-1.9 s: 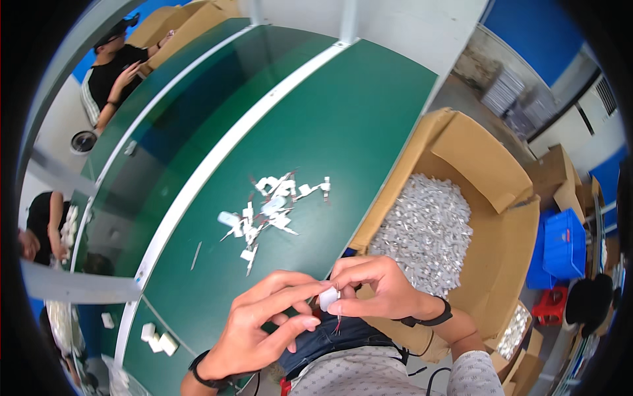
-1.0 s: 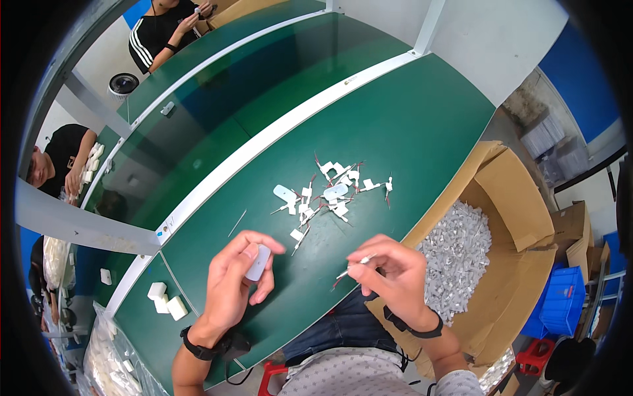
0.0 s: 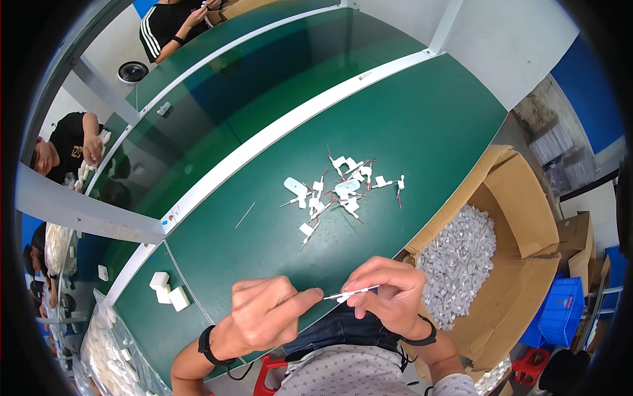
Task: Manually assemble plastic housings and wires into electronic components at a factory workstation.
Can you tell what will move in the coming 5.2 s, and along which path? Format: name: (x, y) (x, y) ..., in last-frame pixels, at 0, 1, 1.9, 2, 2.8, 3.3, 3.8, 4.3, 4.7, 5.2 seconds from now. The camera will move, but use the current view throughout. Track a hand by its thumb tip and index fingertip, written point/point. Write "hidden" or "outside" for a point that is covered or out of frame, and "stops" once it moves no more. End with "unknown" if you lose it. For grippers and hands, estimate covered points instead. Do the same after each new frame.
translucent plastic end cap: (278, 282) (285, 270) (287, 277) (287, 279) (294, 278) (299, 274) (301, 281) (332, 294) (334, 297) (327, 294)
small white wired component: (347, 294) (374, 277) (322, 285) (322, 285) (321, 283) (321, 283) (317, 289) (326, 289) (334, 289) (343, 289)
left hand: (293, 299)/(320, 291) (292, 287)/(304, 233) (286, 280)/(283, 264) (285, 280)/(285, 265) (293, 285)/(310, 237) (297, 286)/(306, 253) (298, 288)/(300, 272) (318, 299)/(323, 282) (317, 298)/(319, 284) (316, 294)/(320, 278)
right hand: (349, 295)/(346, 286) (374, 279)/(377, 266) (324, 288)/(332, 275) (325, 288)/(332, 276) (324, 286)/(328, 276) (323, 290)/(328, 281) (323, 295)/(328, 287) (332, 290)/(337, 280) (338, 295)/(340, 284) (338, 292)/(340, 280)

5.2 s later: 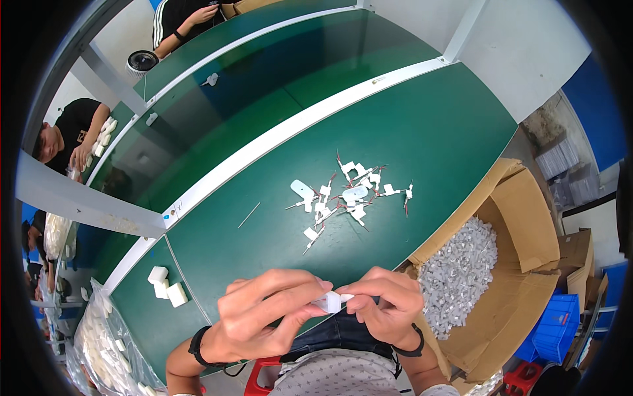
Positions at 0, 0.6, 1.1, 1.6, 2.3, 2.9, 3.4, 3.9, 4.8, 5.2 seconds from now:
translucent plastic end cap: (330, 302) (313, 283) (308, 288) (305, 292) (309, 291) (313, 284) (332, 278) (342, 276) (353, 276) (352, 297)
small white wired component: (346, 297) (329, 295) (325, 296) (324, 300) (330, 296) (327, 292) (331, 262) (349, 259) (341, 267) (337, 290)
white plastic housing: (177, 294) (177, 294) (177, 294) (177, 294) (177, 294) (177, 294) (177, 294) (177, 294) (240, 272) (303, 262)
left hand: (319, 301)/(325, 286) (309, 287)/(314, 272) (313, 297)/(307, 283) (309, 297)/(306, 283) (312, 296)/(308, 283) (315, 294)/(313, 281) (312, 282)/(321, 268) (306, 299)/(321, 279) (251, 292)/(243, 253) (304, 278)/(303, 246)
right hand: (340, 300)/(343, 288) (334, 298)/(336, 290) (333, 298)/(334, 290) (336, 304)/(337, 292) (337, 297)/(338, 292) (330, 295)/(335, 292) (366, 277)/(352, 268) (347, 278)/(344, 267) (357, 274)/(355, 257) (347, 300)/(352, 278)

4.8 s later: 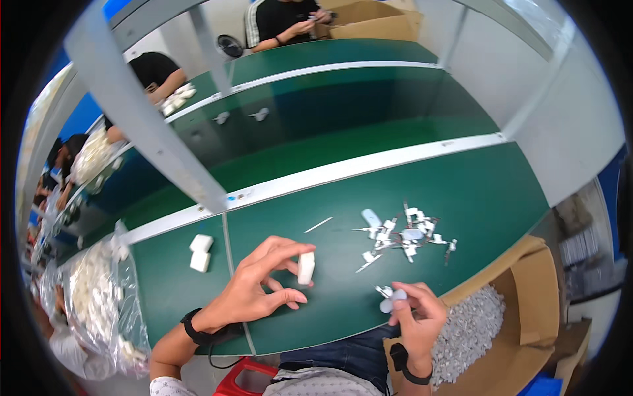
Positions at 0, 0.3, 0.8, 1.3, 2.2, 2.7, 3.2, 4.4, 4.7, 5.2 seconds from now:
translucent plastic end cap: (393, 301) (396, 314) (363, 324) (389, 300) (399, 303) (412, 297) hidden hidden hidden hidden
small white wired component: (385, 291) (385, 305) (349, 318) (382, 282) hidden hidden hidden hidden hidden hidden
white plastic housing: (306, 268) (366, 276) (373, 284) (378, 285) (401, 285) (397, 292) hidden (286, 158) stops
left hand: (305, 290)/(313, 253) (356, 291)/(368, 262) (360, 295)/(373, 267) (360, 292)/(374, 265) (385, 271)/(389, 271) (391, 273)/(395, 274) (408, 267)/(410, 260) (296, 241)/(300, 213) (314, 319)/(314, 309) (319, 307)/(309, 302)
right hand: (397, 300)/(399, 286) (390, 316)/(400, 299) (353, 334)/(365, 310) (380, 303)/(398, 286) (378, 306)/(404, 288) (391, 301)/(409, 286) (410, 282)/(425, 269) (551, 343)/(552, 331) (492, 310)/(490, 311) (458, 300)/(460, 299)

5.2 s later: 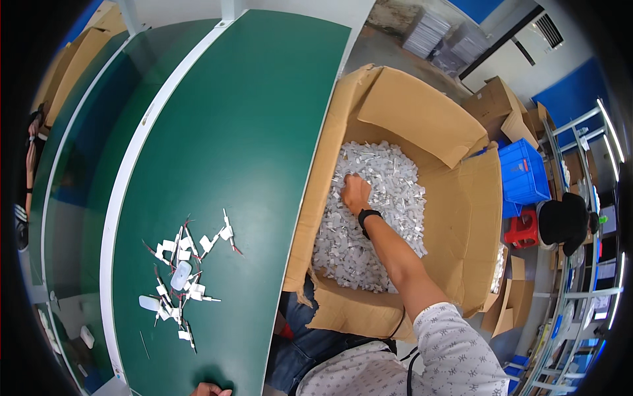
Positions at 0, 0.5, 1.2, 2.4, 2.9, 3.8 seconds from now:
translucent cap with wired component: hidden (367, 184) (253, 386) (236, 385) (236, 380) (288, 317)
left hand: (224, 392)/(218, 393) outside/(221, 387) (238, 391)/(240, 387) (226, 382)/(227, 377) (225, 384)/(224, 377) outside
right hand: (346, 187)/(347, 184) (374, 188)/(369, 185) (272, 387)/(255, 377) (249, 394)/(247, 389) (256, 391)/(241, 368) (287, 336)/(286, 300)

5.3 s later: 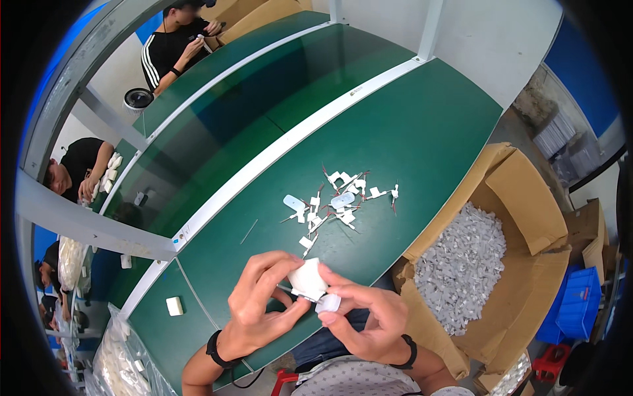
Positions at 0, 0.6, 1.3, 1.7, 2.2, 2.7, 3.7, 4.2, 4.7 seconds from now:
white plastic housing: (308, 278) (307, 288) (312, 295) (318, 301) (346, 281) (189, 191) (195, 208) stops
white plastic housing: (174, 306) (174, 306) (174, 306) (174, 306) (174, 306) (202, 300) (289, 277) (327, 278) (325, 278)
translucent cap with wired component: (327, 303) (334, 291) (335, 302) (338, 304) (368, 280) hidden hidden hidden hidden
left hand: (307, 289)/(301, 258) (311, 296)/(295, 275) (299, 286)/(298, 279) (303, 289)/(304, 287) (327, 283)/(331, 273) (189, 196)/(166, 192) (279, 289)/(289, 260) (316, 292)/(325, 266) (321, 290)/(318, 270)
right hand: (325, 309)/(335, 288) (327, 302)/(338, 282) (333, 299)/(340, 285) (338, 301)/(342, 288) (361, 289)/(373, 267) (422, 254)/(423, 240) (506, 205)/(503, 199) (448, 247)/(452, 247) (449, 245)/(451, 249)

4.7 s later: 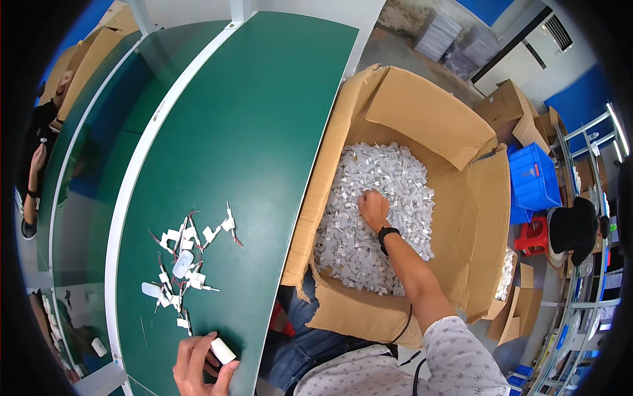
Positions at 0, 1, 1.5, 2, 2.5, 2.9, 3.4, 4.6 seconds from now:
white plastic housing: (223, 350) outside outside outside outside (165, 394) (188, 377) (194, 385)
translucent cap with wired component: hidden (254, 384) outside outside (235, 381) (271, 352) (274, 338) (245, 372)
left hand: (232, 357)/(215, 341) (245, 390)/(239, 383) (227, 386)/(231, 388) (234, 388)/(234, 392) (233, 384)/(229, 376) (151, 364)/(168, 367) (215, 367)/(178, 353) (219, 374)/(184, 367)
right hand: (361, 197)/(366, 200) (265, 379)/(254, 378) outside/(234, 390) outside/(243, 394) (273, 389)/(238, 393) (277, 352)/(268, 341) (278, 349)/(268, 326) (251, 385)/(238, 361)

